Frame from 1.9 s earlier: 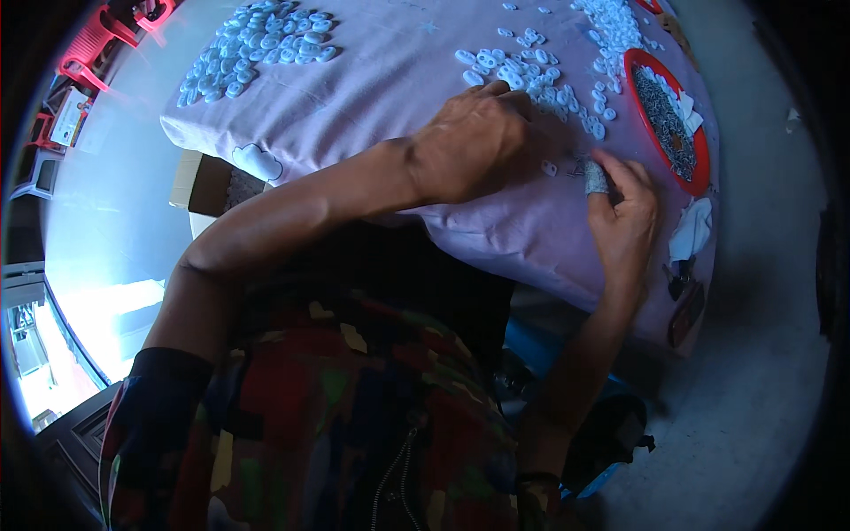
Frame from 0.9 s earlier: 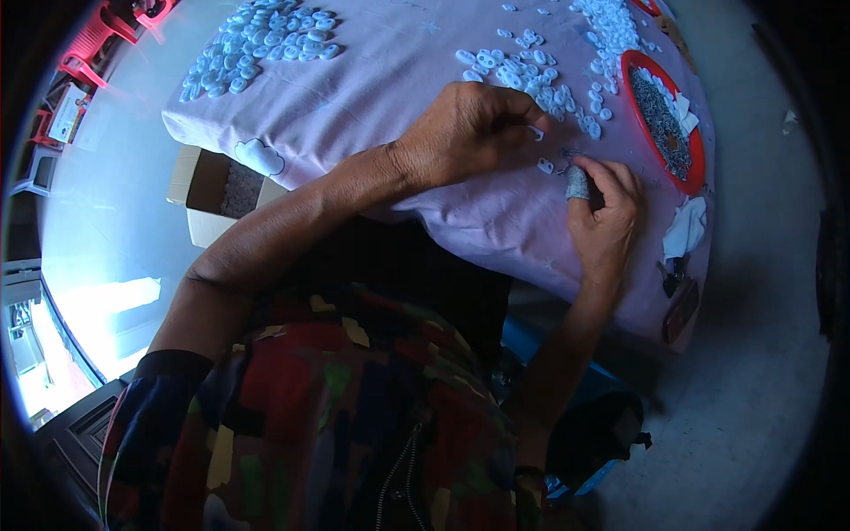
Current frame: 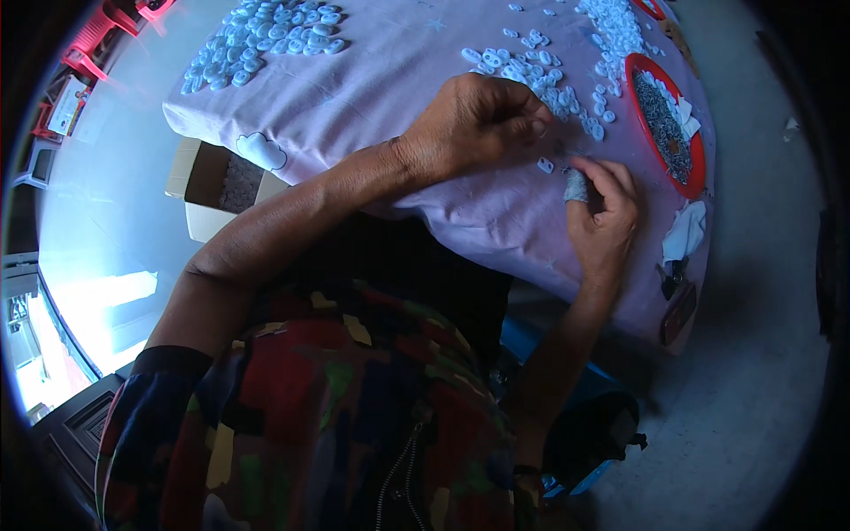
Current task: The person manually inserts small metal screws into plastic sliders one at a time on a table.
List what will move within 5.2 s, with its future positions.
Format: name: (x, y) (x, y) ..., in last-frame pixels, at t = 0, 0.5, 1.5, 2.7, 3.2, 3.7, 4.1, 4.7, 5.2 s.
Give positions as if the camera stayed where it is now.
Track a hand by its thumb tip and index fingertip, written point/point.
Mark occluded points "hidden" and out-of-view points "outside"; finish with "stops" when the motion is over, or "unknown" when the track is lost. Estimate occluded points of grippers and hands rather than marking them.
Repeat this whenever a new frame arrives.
small white plastic slider insert: (541, 129) (547, 137) (544, 137) (545, 147) (552, 149) (550, 149) (549, 151) stops
left hand: (537, 128)/(545, 124) (542, 137)/(551, 133) (538, 135)/(553, 133) (545, 141)/(558, 140) (549, 148)/(557, 151) (546, 149)/(561, 151) (541, 154)/(559, 150) stops
right hand: (584, 185)/(581, 160) (593, 181)/(588, 157) (597, 166)/(595, 149) (573, 172)/(569, 157) (570, 175)/(568, 159) (561, 183)/(564, 164) (561, 182)/(563, 165) (557, 181)/(558, 164) (551, 171)/(555, 158)

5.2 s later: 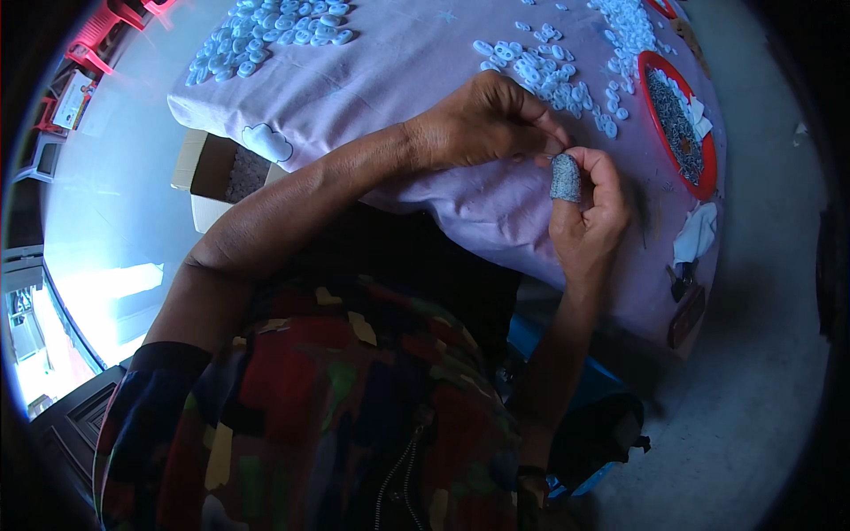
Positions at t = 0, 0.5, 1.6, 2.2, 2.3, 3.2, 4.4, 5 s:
small white plastic slider insert: (558, 150) (557, 143) hidden (535, 90) (540, 95) hidden (543, 119) (539, 121)
small metal screw: (564, 150) (565, 144) hidden (544, 90) (550, 94) hidden hidden hidden
left hand: (551, 148)/(568, 147) (557, 135)/(568, 133) (495, 31)/(511, 34) (523, 77)/(536, 82) (527, 83)/(540, 85) (537, 99)/(543, 101) (535, 108)/(544, 105) (534, 108)/(539, 105)
right hand: (564, 167)/(568, 155) (572, 165)/(574, 143) (546, 109)/(542, 87) (578, 129)/(571, 101) (580, 132)/(571, 101) (572, 137)/(567, 99) (564, 137)/(558, 103) (561, 134)/(558, 104)

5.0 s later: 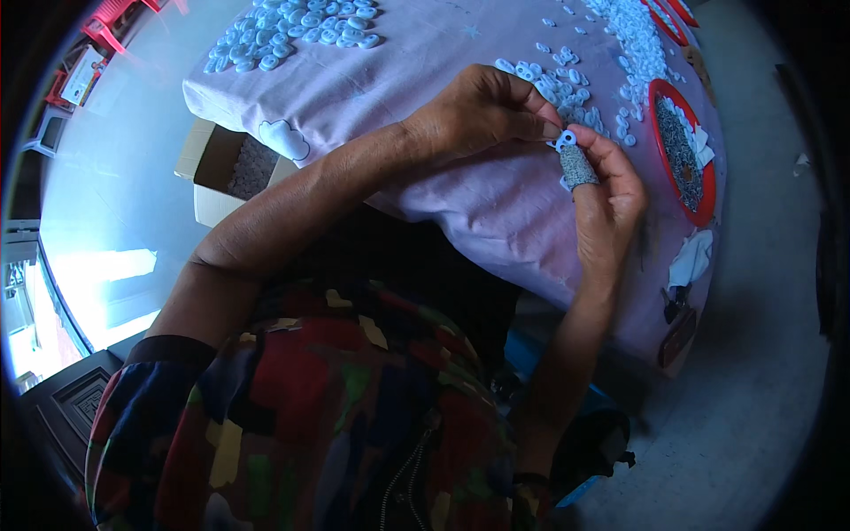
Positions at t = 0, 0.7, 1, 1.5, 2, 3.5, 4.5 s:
left hand: (550, 131)/(555, 128) (551, 134)/(553, 130) (551, 131)/(551, 128) (555, 123)/(559, 122) (554, 121)/(560, 121) (554, 127)/(563, 122) (563, 118)/(561, 121)
right hand: (574, 158)/(573, 128) (569, 156)/(570, 126) (568, 156)/(566, 124) (554, 149)/(571, 116) (566, 154)/(575, 114) (575, 155)/(580, 116) (555, 146)/(576, 119)

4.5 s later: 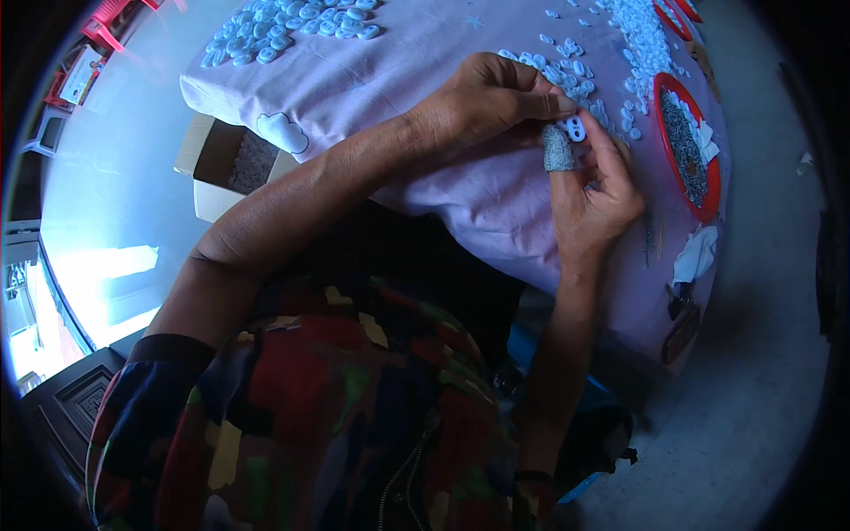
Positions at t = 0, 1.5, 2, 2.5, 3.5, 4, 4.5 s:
white oval plastic slider shell: (575, 129) (564, 131) (561, 131) (567, 125) (434, 35) (460, 43) (540, 115)
left hand: (567, 110)/(565, 112) (562, 116)/(549, 132) (560, 116)/(548, 129) (558, 111)/(558, 120) (375, 13)/(394, 22) (386, 15)/(404, 32) (465, 71)/(484, 87)
right hand: (559, 138)/(580, 111) (564, 147)/(571, 113) (563, 142)/(567, 113) (560, 139)/(572, 108) (579, 142)/(573, 121) stops

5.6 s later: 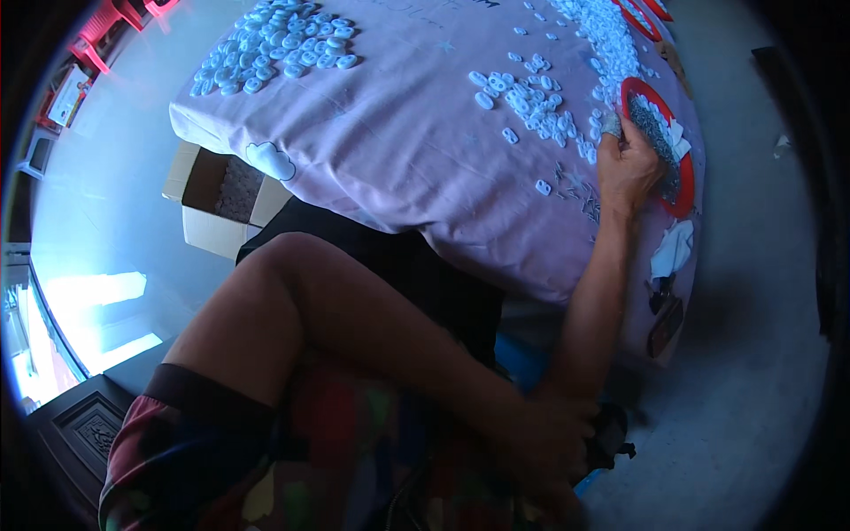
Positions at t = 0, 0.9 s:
left hand: (536, 501)/(563, 493) (585, 428)/(597, 397)

